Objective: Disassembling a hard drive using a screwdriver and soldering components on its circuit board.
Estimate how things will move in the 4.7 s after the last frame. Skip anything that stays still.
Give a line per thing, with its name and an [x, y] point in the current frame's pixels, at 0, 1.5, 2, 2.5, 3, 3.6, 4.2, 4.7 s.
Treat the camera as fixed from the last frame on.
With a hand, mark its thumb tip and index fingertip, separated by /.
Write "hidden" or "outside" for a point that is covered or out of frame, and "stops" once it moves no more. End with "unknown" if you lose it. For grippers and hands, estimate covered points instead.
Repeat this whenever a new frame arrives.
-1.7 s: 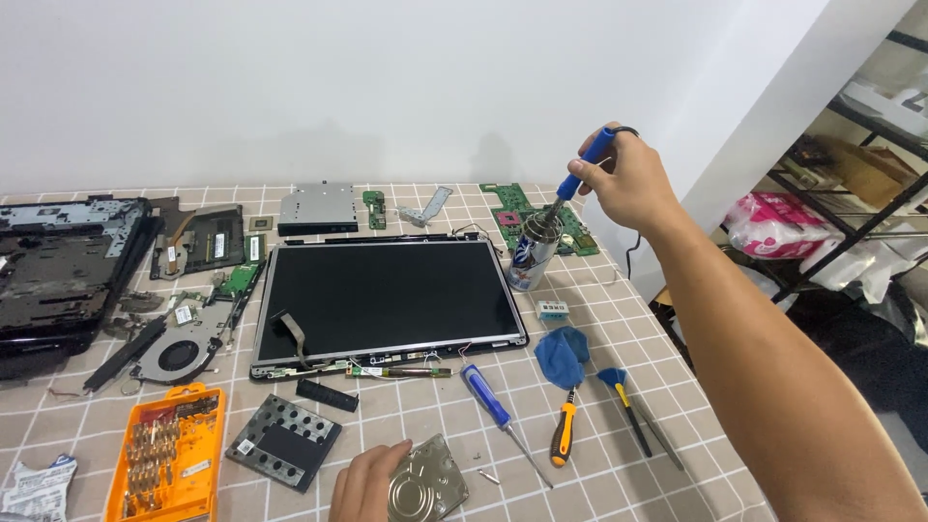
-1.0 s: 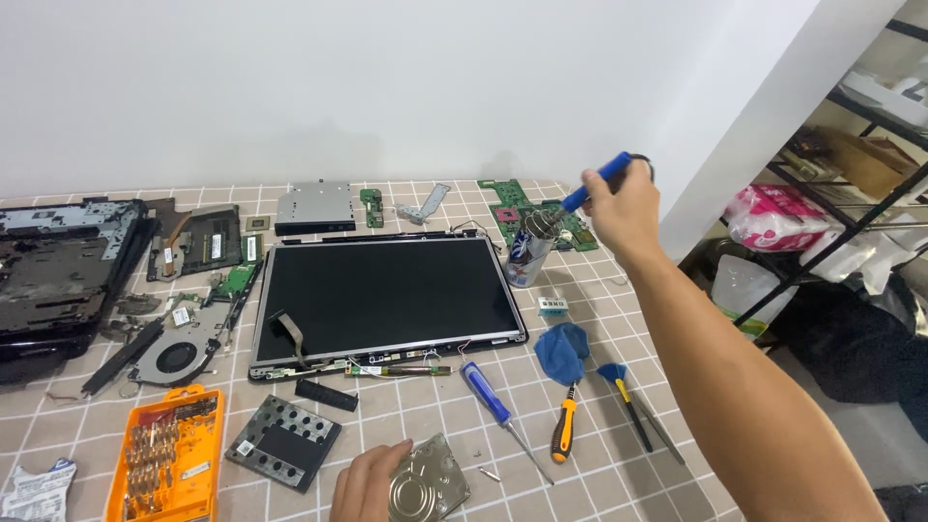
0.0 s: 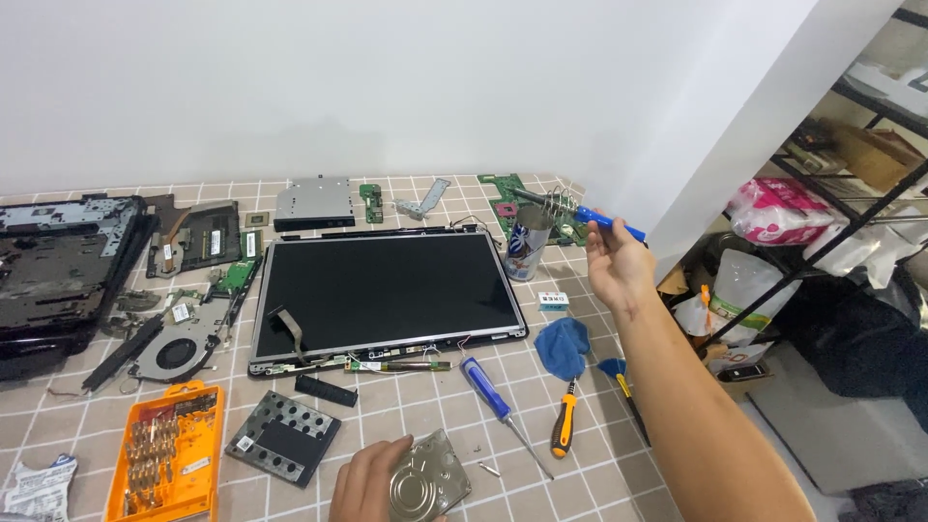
blue soldering iron: [587, 215] [568, 219] [569, 221] [569, 221] hidden hidden hidden hidden
blue-handled screwdriver: [500, 410] [500, 410] [500, 410] [482, 385] [510, 428] [526, 429] [523, 421] [523, 421]
orange and black screwdriver: [564, 419] [564, 419] [564, 419] [564, 419] [564, 419] [564, 419] [567, 415] [511, 487]
left hand: [456, 509]/[413, 439] [454, 515]/[409, 441] outside/[411, 444] outside/[428, 495] [428, 518]/[424, 493] [444, 518]/[435, 493] [448, 516]/[429, 470] [446, 520]/[422, 457]
right hand: [618, 220]/[603, 217] [598, 213]/[594, 217] [610, 243]/[606, 251] [474, 402]/[481, 354] [517, 417]/[542, 367] [529, 444]/[533, 444] [554, 432]/[559, 411] [518, 491]/[524, 466]

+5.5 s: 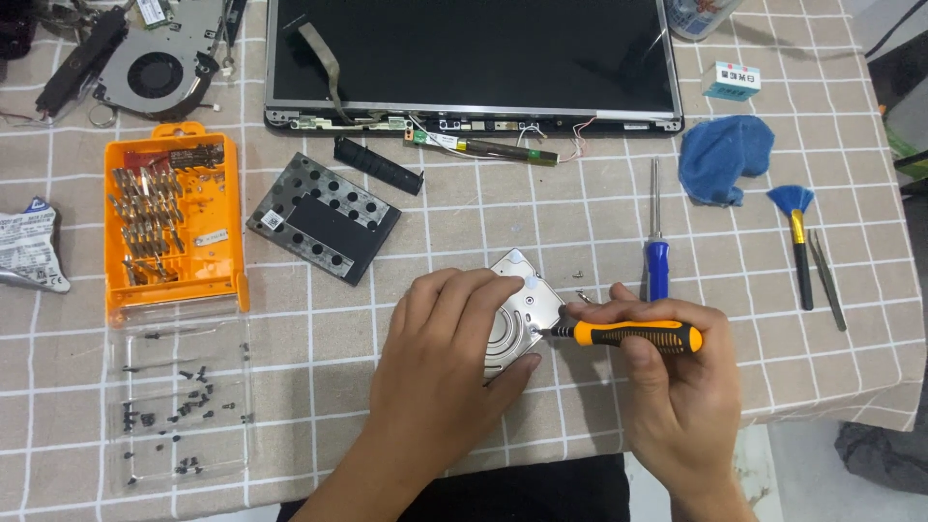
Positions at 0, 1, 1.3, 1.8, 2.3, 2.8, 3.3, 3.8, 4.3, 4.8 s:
silver hard drive: [506, 315] [501, 329] [495, 366] [497, 337] [498, 342] [512, 321] [516, 317] [522, 332] [522, 337] [515, 336]
orange and black screwdriver: [621, 334] [566, 327] [571, 323] [576, 330] [576, 338] [571, 330] [586, 336] [592, 346] [599, 353] [609, 364]
left hand: [534, 358]/[515, 283] [522, 355]/[521, 305] [481, 337]/[480, 319] [531, 392]/[497, 285] [518, 369]/[512, 316] [544, 344]/[537, 329] [533, 343]/[546, 331] [543, 342]/[557, 314] [549, 343]/[537, 330] [547, 347]/[547, 327]
right hand: [635, 339]/[636, 317] [537, 353]/[554, 326] [542, 349]/[560, 320] [552, 349]/[557, 322] [560, 360]/[562, 333] [553, 359]/[550, 312] [555, 365]/[570, 278] [592, 349]/[594, 329] [568, 355]/[559, 332] [569, 363]/[564, 332]

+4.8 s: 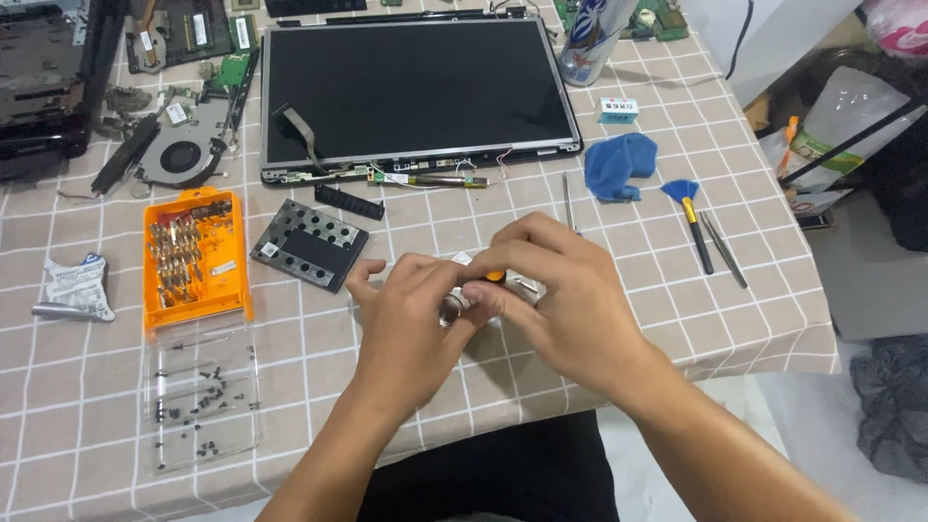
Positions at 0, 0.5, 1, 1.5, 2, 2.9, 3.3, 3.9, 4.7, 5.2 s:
silver hard drive: [457, 300] [455, 302] [459, 304] [455, 308] [455, 307] [438, 292] [444, 283] [461, 257] stops
orange and black screwdriver: [493, 278] [495, 271] [497, 279] [486, 277] [478, 288] [511, 279] [543, 268] [570, 242] [624, 218] [617, 216]
left hand: [484, 307]/[479, 290] [478, 306]/[477, 286] [497, 344]/[476, 274] [472, 343]/[460, 276] [465, 340]/[460, 295] [462, 317]/[458, 300] [458, 308]/[459, 302] [499, 289]/[497, 288] [513, 260]/[513, 260] [534, 268]/[540, 257]
right hand: [472, 287]/[467, 267] [482, 287]/[457, 259] [490, 289]/[463, 264] [491, 283]/[482, 253] [487, 285]/[482, 250] [535, 273]/[560, 232] [567, 266]/[580, 248] [588, 264]/[602, 256] [639, 243]/[646, 252] [636, 245]/[645, 255]

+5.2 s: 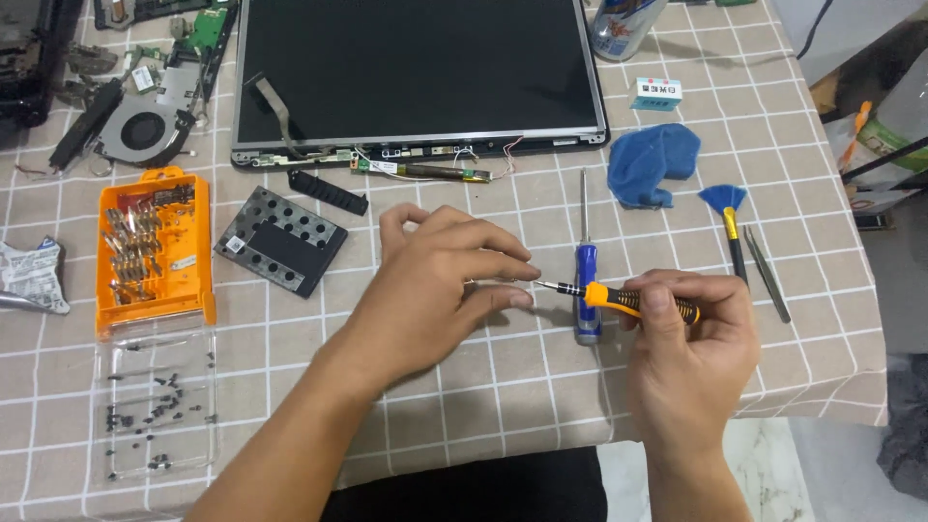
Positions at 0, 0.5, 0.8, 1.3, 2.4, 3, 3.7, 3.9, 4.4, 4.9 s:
silver hard drive: [413, 312] [413, 312] [413, 312] [413, 312] [361, 354] [342, 367] [357, 358] [369, 346] [384, 312] [384, 320]
orange and black screwdriver: [621, 299] [585, 298] [617, 297] [642, 297] [615, 296] stops
left hand: [526, 297]/[535, 283] [484, 279]/[489, 279] [481, 279]/[483, 276] [476, 273]/[475, 276] [422, 376]/[385, 290] [414, 379]/[362, 297] [420, 377]/[358, 296] [422, 376]/[359, 298] [442, 385]/[379, 286] [435, 368]/[394, 278]
right hand: [654, 282]/[664, 292] [623, 276]/[637, 284] [661, 278]/[669, 288] [676, 282]/[690, 294] [452, 372]/[425, 291] [444, 383]/[431, 304] [481, 387]/[434, 272] [489, 375]/[456, 278] [581, 307]/[608, 262] [479, 371]/[469, 331]

